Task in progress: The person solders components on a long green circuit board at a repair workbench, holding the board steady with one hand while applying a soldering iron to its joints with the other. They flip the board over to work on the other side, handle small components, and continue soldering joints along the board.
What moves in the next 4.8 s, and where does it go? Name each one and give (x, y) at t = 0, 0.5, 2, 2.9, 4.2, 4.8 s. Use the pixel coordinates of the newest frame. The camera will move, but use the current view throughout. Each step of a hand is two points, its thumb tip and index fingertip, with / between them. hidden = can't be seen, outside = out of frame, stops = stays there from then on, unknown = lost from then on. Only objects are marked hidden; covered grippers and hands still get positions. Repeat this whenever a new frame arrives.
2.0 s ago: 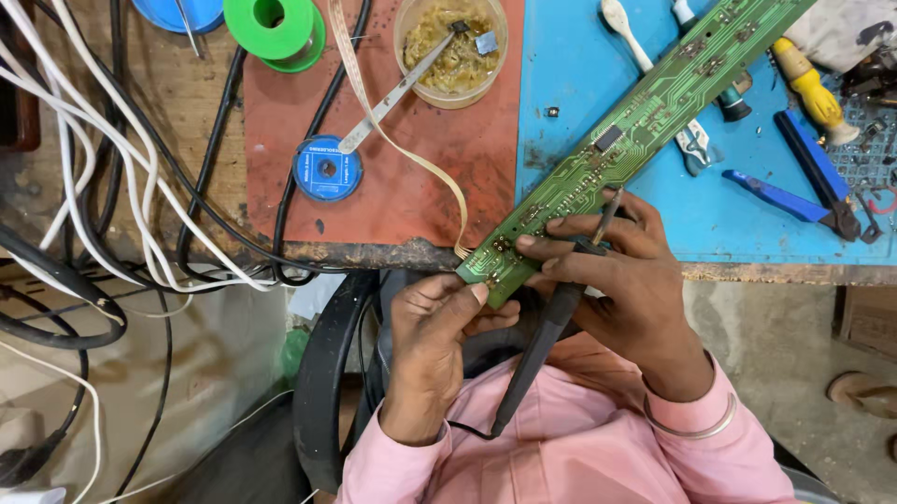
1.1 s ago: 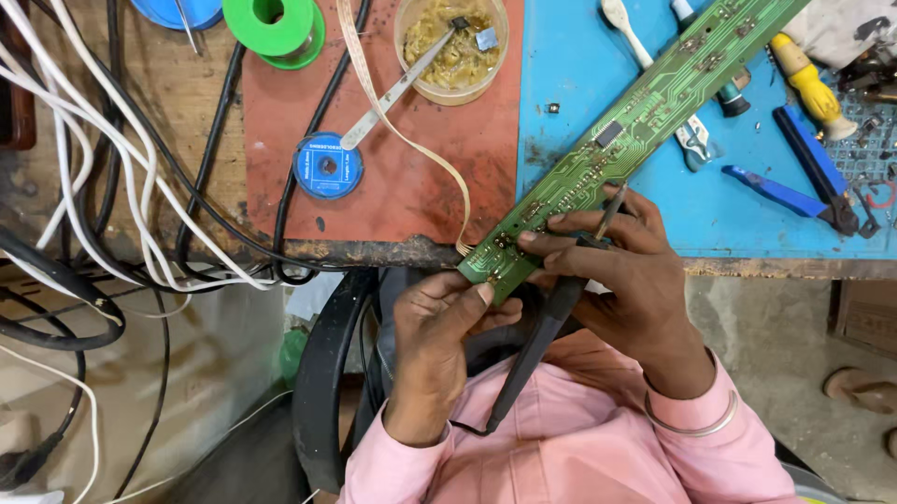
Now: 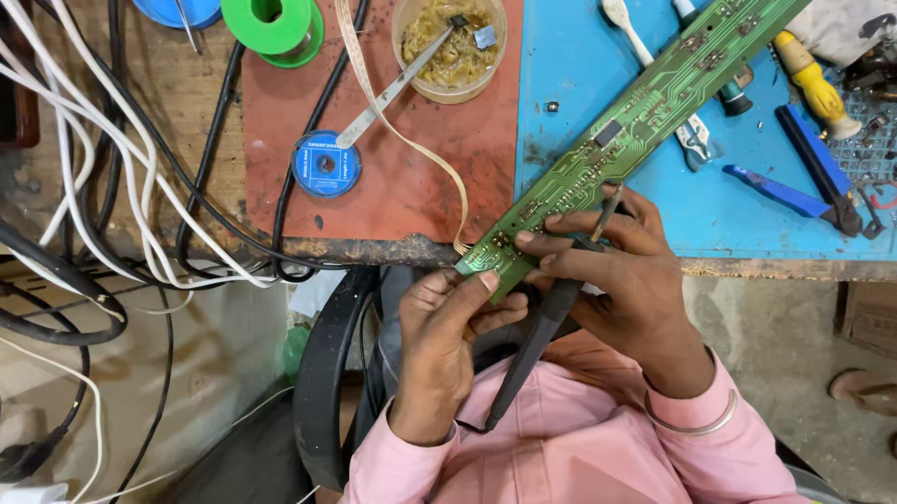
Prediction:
left hand: (482, 278)/(497, 272) (478, 283)/(496, 276) (481, 281)/(493, 280) (481, 280)/(496, 272) (481, 278)/(493, 278) (496, 260)/(505, 252)

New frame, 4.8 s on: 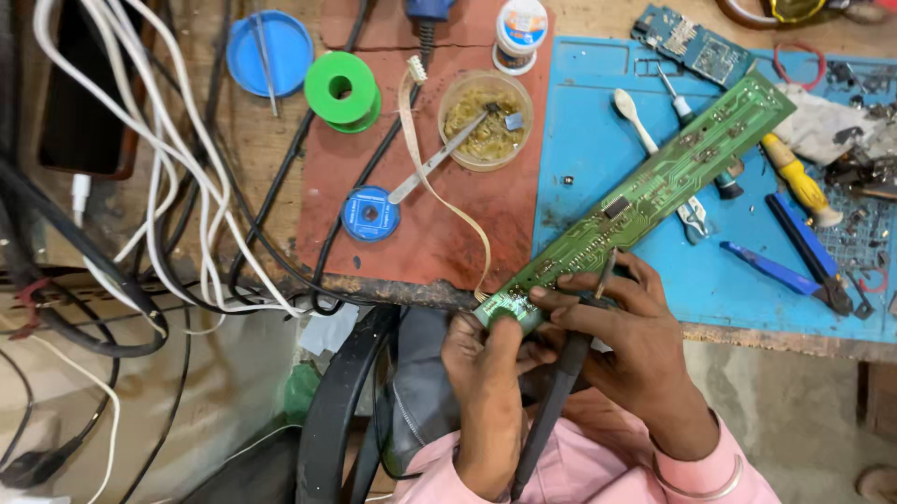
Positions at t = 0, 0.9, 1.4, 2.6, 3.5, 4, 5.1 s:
long green circuit board: (638, 200) (637, 186) (640, 168) (632, 168) (640, 169) stops
dark grey soldering iron: (568, 372) (558, 344) (550, 327) (574, 325) (398, 424) (416, 465) (698, 364)
thick white cable: (217, 224) (217, 224) (217, 224) (222, 221) (163, 320) (118, 390) outside
left hand: (512, 318)/(520, 311) (490, 302)/(505, 280) (474, 295)/(469, 275) (305, 313)/(295, 306) (160, 342)/(162, 304) outside outside
right hand: (542, 335)/(561, 315) (542, 300)/(564, 280) (538, 282)/(553, 259) (545, 275)/(590, 261) (341, 412)/(366, 380) (378, 459)/(401, 457) (694, 274)/(764, 317)

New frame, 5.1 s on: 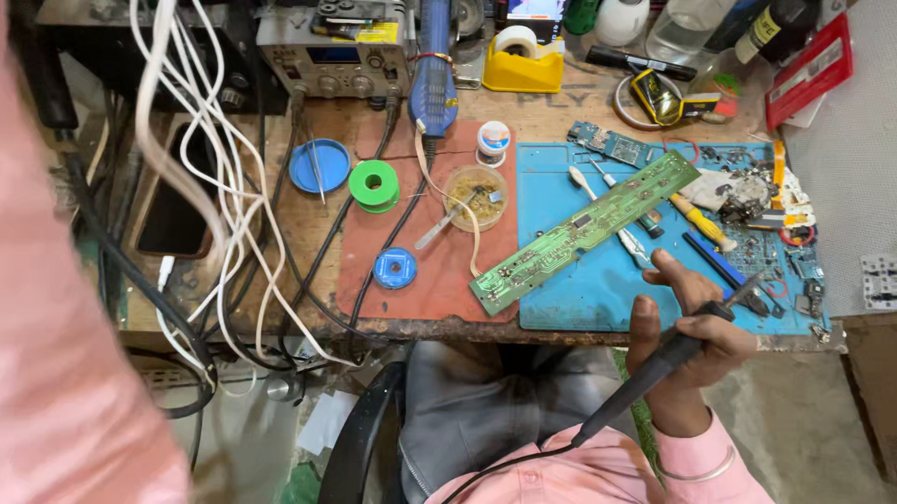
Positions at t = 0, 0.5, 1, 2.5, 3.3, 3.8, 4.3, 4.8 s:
long green circuit board: (587, 230) (587, 230) (587, 230) (611, 236) (614, 243) (609, 245) (607, 243) (600, 245)
dark grey soldering iron: (659, 365) (656, 371) (675, 375) (615, 352) stops
thick white cable: (165, 168) (299, 89) (214, 90) (311, 250) stops
left hand: (233, 154)/(235, 143) (311, 107)/(292, 98) (315, 130)/(298, 120) (474, 316)/(488, 303) (473, 310)/(466, 289) stops
right hand: (640, 297)/(694, 321) (635, 313)/(687, 331) (647, 352)/(703, 320) (579, 294)/(631, 293) stops

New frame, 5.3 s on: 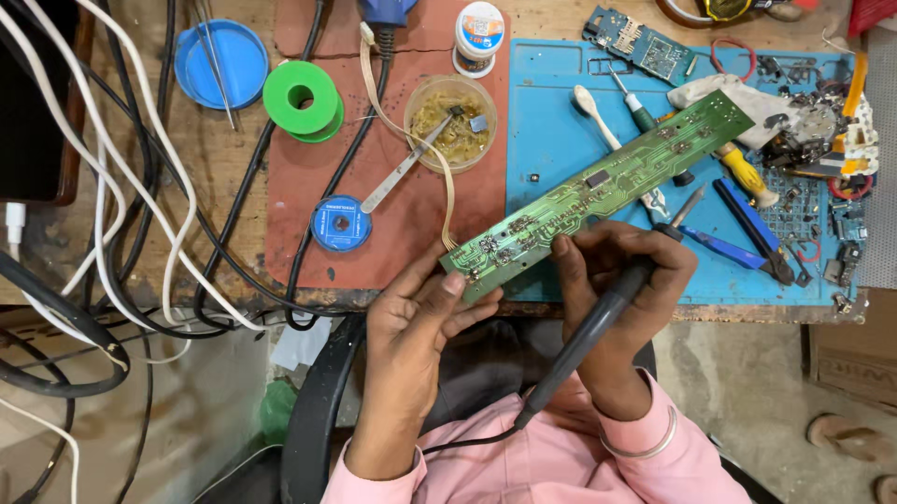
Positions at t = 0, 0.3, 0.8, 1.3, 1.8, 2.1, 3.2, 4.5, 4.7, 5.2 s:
dark grey soldering iron: (600, 316) (634, 335) (602, 348) (577, 335) (565, 333) (568, 332) (551, 330) (543, 326) (570, 332) (625, 336)
green solder wire spool: (303, 101) (303, 101) (303, 101) (303, 101) (303, 101) (303, 101) (303, 101) (303, 101) (303, 101) (209, 278)
left hand: (454, 281)/(456, 239) (461, 288)/(447, 241) (461, 282)/(444, 236) (464, 288)/(458, 244) (455, 278)/(440, 244) (464, 291)/(446, 249) (461, 282)/(447, 249) (344, 221)/(297, 172) (316, 145)/(300, 43) (234, 262)/(221, 241)
right hand: (565, 242)/(625, 244) (602, 292)/(657, 238) (548, 303)/(570, 272) (514, 274)/(544, 258) (507, 268)/(526, 251) (508, 271)/(531, 255) (504, 275)/(521, 251) (504, 268)/(523, 246) (524, 267)/(559, 244) (586, 287)/(603, 256)

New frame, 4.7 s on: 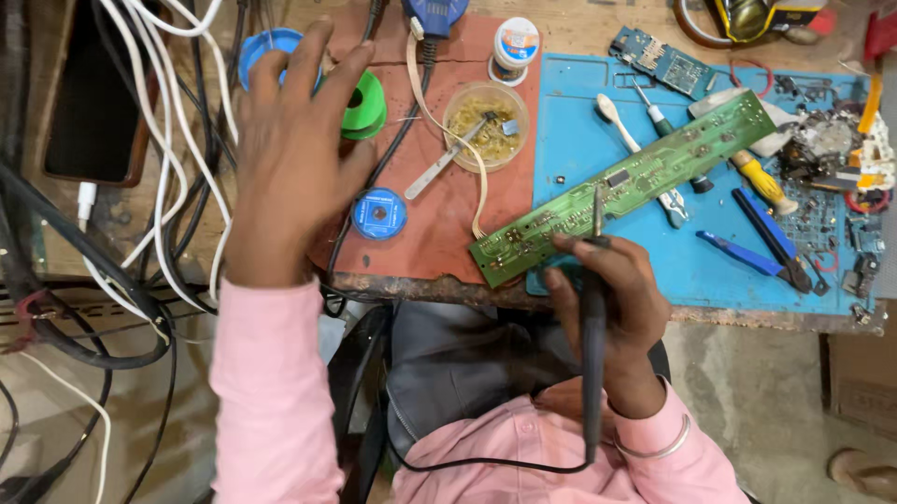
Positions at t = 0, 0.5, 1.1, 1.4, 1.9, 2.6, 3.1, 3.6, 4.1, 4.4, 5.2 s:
dark grey soldering iron: (593, 329) (647, 334) (609, 387) (613, 389) (634, 356) (640, 366) (636, 372) (632, 374) stops
green solder wire spool: (356, 105) (268, 254) (470, 369) (471, 370) (448, 337) (456, 334) (456, 330) (455, 328) (456, 328) (458, 327) (452, 321)
left hand: (361, 146)/(358, 53) (290, 242)/(279, 223) (502, 351)/(495, 341) (521, 370)/(511, 349) (472, 311)/(464, 299) (480, 298)/(471, 288) stops
right hand: (550, 266)/(585, 243) (610, 286)/(627, 257) (533, 366)/(559, 354) (539, 364)/(564, 348) (572, 304)/(599, 265) (540, 310)/(561, 288) (536, 316)/(555, 290) stops

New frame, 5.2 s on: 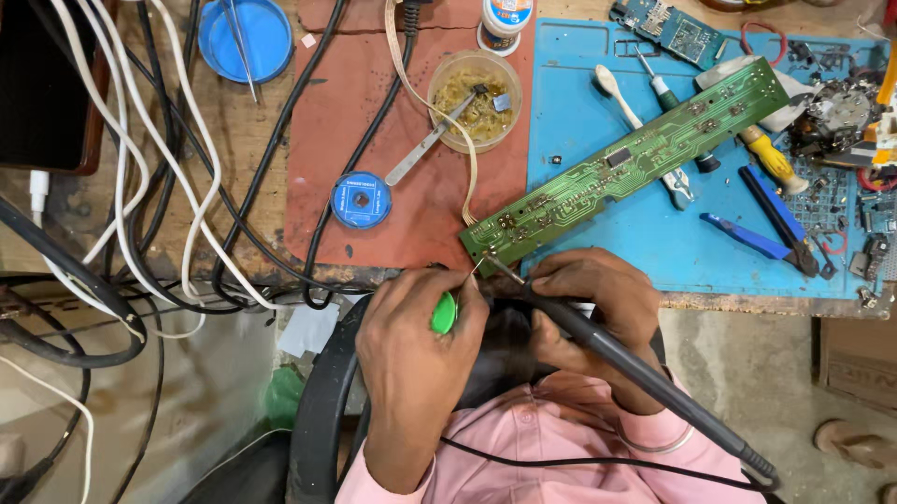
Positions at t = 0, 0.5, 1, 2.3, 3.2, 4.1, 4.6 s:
dark grey soldering iron: (628, 363) (625, 368) (637, 359) (622, 374) (611, 375) (605, 378) (603, 379)
right hand: (532, 308)/(548, 282) (527, 304)/(540, 283) (541, 301)/(559, 275) (524, 302)/(536, 278) (520, 304)/(535, 283) (517, 306)/(529, 284) (515, 306)/(525, 285)

